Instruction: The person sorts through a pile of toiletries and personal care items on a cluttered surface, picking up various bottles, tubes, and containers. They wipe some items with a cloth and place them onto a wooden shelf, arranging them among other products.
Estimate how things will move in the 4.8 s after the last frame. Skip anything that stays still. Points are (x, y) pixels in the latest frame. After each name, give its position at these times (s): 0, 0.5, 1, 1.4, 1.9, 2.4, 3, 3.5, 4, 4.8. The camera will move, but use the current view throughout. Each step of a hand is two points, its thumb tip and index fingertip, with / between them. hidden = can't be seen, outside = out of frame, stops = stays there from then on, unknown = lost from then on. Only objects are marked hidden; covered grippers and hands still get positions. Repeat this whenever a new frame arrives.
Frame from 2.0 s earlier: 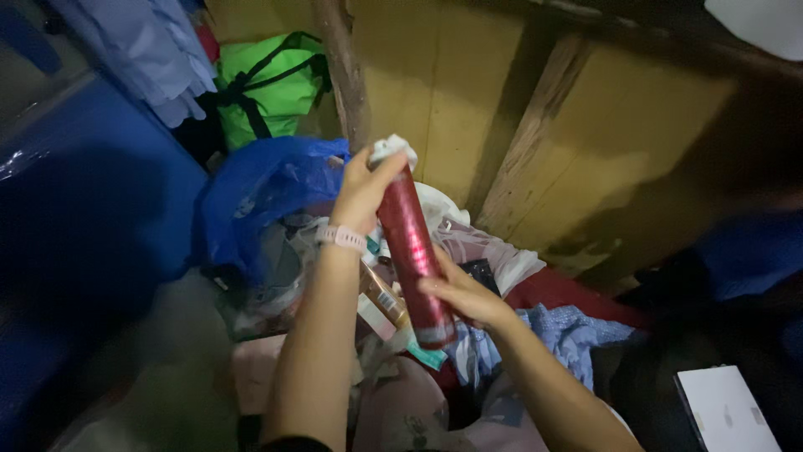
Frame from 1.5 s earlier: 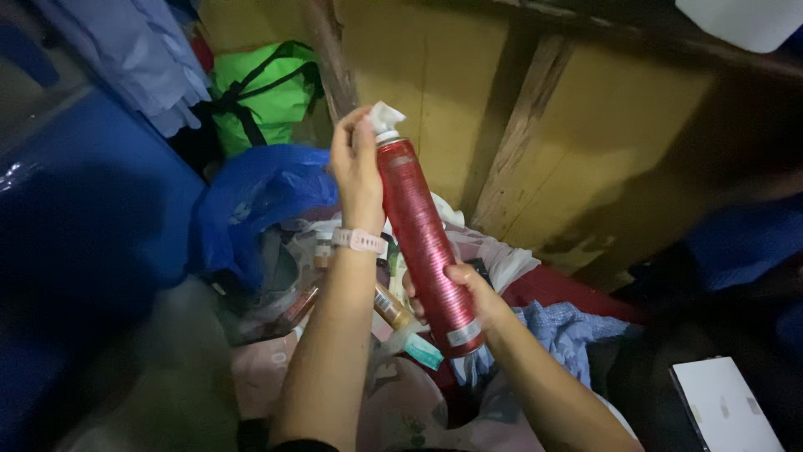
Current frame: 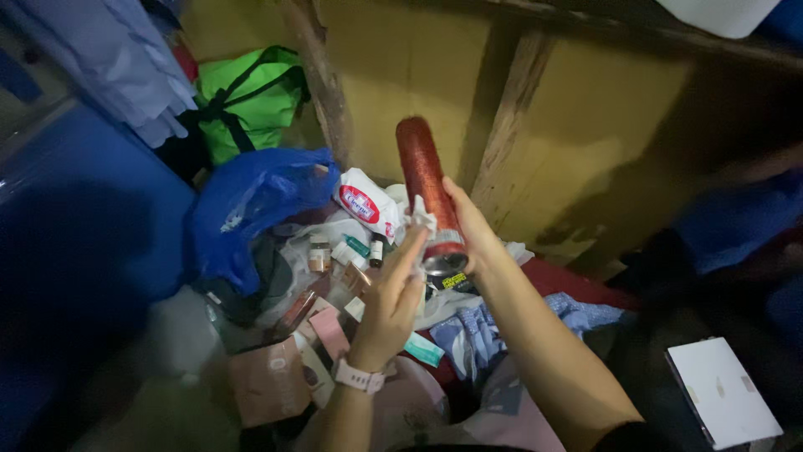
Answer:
red aerosol spray can: (429, 195) (425, 241) (424, 213) (438, 234) (412, 228) (413, 225) (409, 207) (400, 253) (393, 210) (409, 182)
white wet wipe: (420, 220) (404, 207) (422, 237) (399, 220) (395, 238) (393, 240) (400, 217) (390, 156) (393, 154) (391, 227)
left hand: (419, 274)/(422, 227) (428, 266)/(399, 214) (427, 268)/(435, 256) (411, 253)/(387, 228) (419, 264)/(394, 239) (421, 271)/(393, 248) (397, 265)/(388, 216) (325, 178)/(358, 162) (371, 184)/(384, 155) (433, 261)/(391, 215)
right hand: (447, 179)/(417, 195) (429, 199)/(398, 219) (447, 194)/(409, 212) (447, 196)/(415, 214) (430, 214)/(405, 230) (436, 195)/(404, 228) (410, 236)/(427, 181) (445, 276)/(411, 235) (417, 261)/(426, 225) (408, 178)/(414, 166)

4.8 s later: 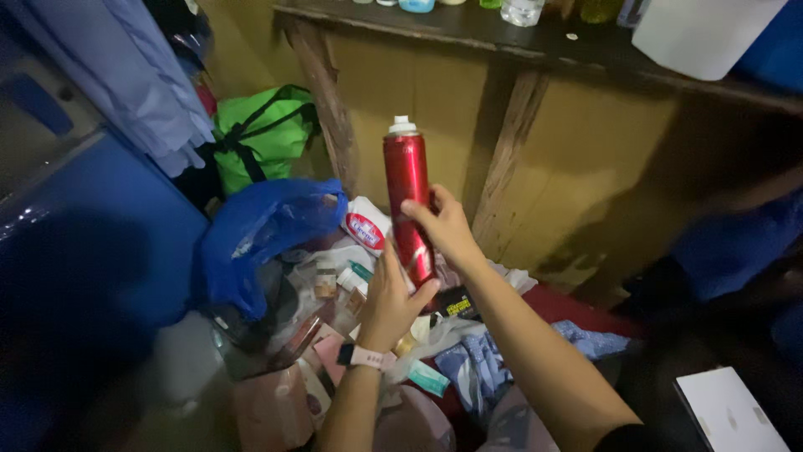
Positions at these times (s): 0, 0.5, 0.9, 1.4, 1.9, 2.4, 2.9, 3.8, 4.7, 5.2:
red aerosol spray can: (410, 207) (414, 232) (369, 260) (307, 265) (263, 249) (272, 235) (379, 23) outside outside outside
white wet wipe: (394, 249) (338, 265) (336, 288) (290, 273) (254, 255) hidden hidden hidden hidden hidden
clear bottle with green cap: (522, 10) (522, 10) (522, 10) (522, 10) (522, 10) (522, 10) (522, 10) outside outside outside
left hand: (433, 281)/(394, 237) (339, 285)/(338, 277) (324, 284)/(321, 282) (272, 267)/(269, 267) (251, 257)/(242, 259) (273, 233)/(272, 226) (398, 95)/(379, 52) outside outside outside
right hand: (410, 203)/(415, 192) (413, 217)/(411, 202) (366, 250)/(366, 232) (312, 260)/(313, 243) (270, 241)/(272, 226) (282, 230)/(283, 214) (385, 24)/outside outside outside outside

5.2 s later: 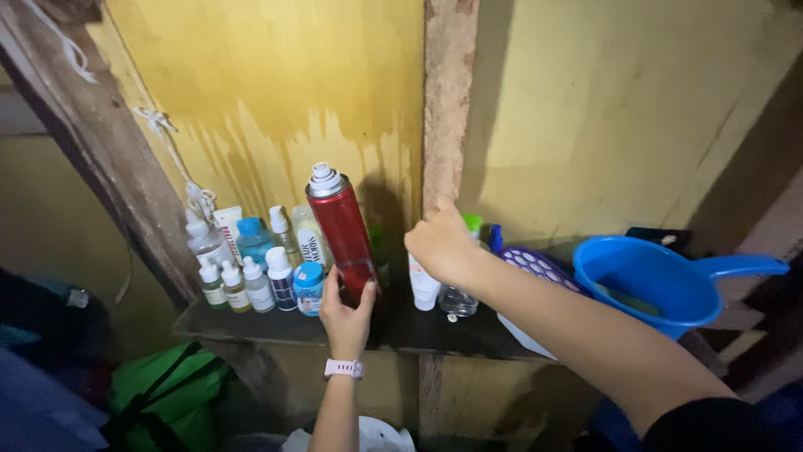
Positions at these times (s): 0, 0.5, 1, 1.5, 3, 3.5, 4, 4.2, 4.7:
red aerosol spray can: (344, 236) (338, 241) (330, 237) (393, 211) (405, 218) stops
white squeeze tube: (424, 284) (429, 293) (429, 293) (429, 293) (437, 289) (437, 281) (446, 280) stops
small green bottle: (378, 255) (381, 267) (404, 284) (406, 296) (418, 282) stops
left hand: (370, 283)/(340, 262) (370, 285)/(335, 265) (364, 279)/(329, 258) (399, 267)/(374, 234) (428, 296)/(405, 270) (431, 307)/(399, 291) (432, 309)/(402, 298) stops
right hand: (427, 251)/(428, 254) (381, 236)/(383, 235) (399, 265)/(396, 251) (398, 270)/(396, 252) (429, 255)/(424, 251) (435, 249)/(430, 252) (473, 246)/(475, 222) (477, 257)/(471, 235) (487, 216)/(478, 210)

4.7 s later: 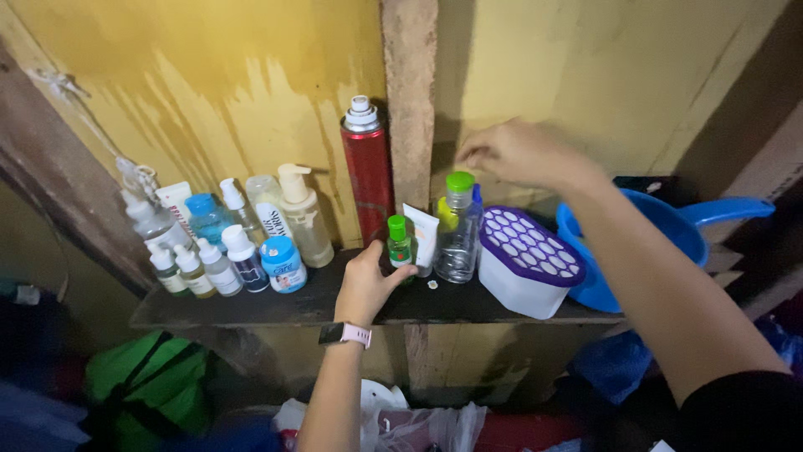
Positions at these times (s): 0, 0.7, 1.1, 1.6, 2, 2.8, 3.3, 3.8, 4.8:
clear bottle with green cap: (458, 231) (557, 339) (548, 338) (545, 321) (508, 300) (429, 252) (429, 251) (454, 234) (464, 214)
small yellow bottle: (447, 216) (448, 219) (454, 219) (453, 222) (455, 224) (449, 228) (495, 203) (545, 213) (417, 272)
left hand: (416, 269)/(382, 261) (505, 279)/(497, 235) (499, 281)/(511, 268) (496, 323)/(501, 268) (475, 319)/(462, 274) (431, 294)/(413, 273) (430, 295)/(403, 273) (460, 281)/(438, 279) (423, 291)/(400, 271)
right hand: (466, 167)/(456, 162) (450, 217)/(443, 202) (451, 223)/(443, 206) (448, 223)/(441, 205) (450, 223)/(442, 210) (450, 239)/(433, 211) (476, 196)/(477, 183) (515, 191)/(515, 180) (402, 273)/(407, 249)

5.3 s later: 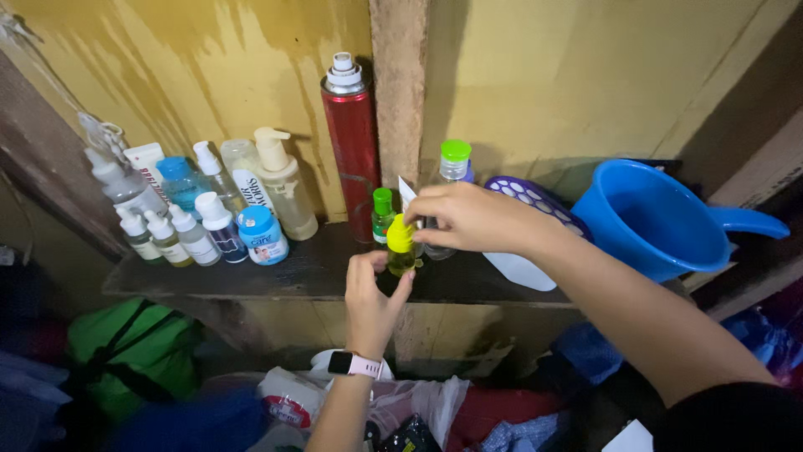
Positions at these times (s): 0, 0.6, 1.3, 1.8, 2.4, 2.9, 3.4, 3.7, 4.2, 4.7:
small yellow bottle: (400, 246) (380, 253) stops
blue plastic dipper with sponge: (655, 220) (655, 220) (670, 211) (759, 305) outside outside outside outside outside outside
left hand: (409, 272)/(385, 257) (478, 267)/(473, 249) (637, 250)/(613, 216) (701, 341)/(669, 291) outside/(696, 451) outside outside outside outside (719, 433)/(731, 396)
right hand: (416, 242)/(409, 226) (487, 220)/(483, 201) (728, 224)/(714, 186) outside outside outside outside outside outside (720, 415)/(718, 381)

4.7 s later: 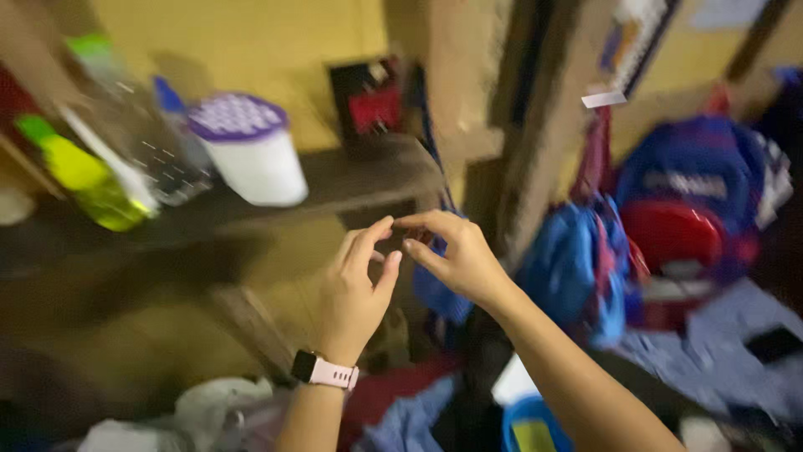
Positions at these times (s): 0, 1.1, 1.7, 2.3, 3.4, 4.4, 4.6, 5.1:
moisture absorber tub with purple lid: (250, 148) (334, 153) (378, 136) stops
left hand: (396, 256)/(389, 220) (282, 160)/(230, 124) (359, 144)/(312, 104) (360, 140)/(316, 89) (337, 140)/(315, 108) (344, 149)/(321, 134) (346, 150)/(322, 134) (348, 149)/(310, 97)
right hand: (407, 246)/(400, 221) (343, 149)/(365, 79) (422, 116)/(434, 108) (432, 121)/(438, 111) (422, 129)/(428, 126) (427, 117)/(435, 122) (424, 115)/(440, 111) (406, 128)/(422, 91)

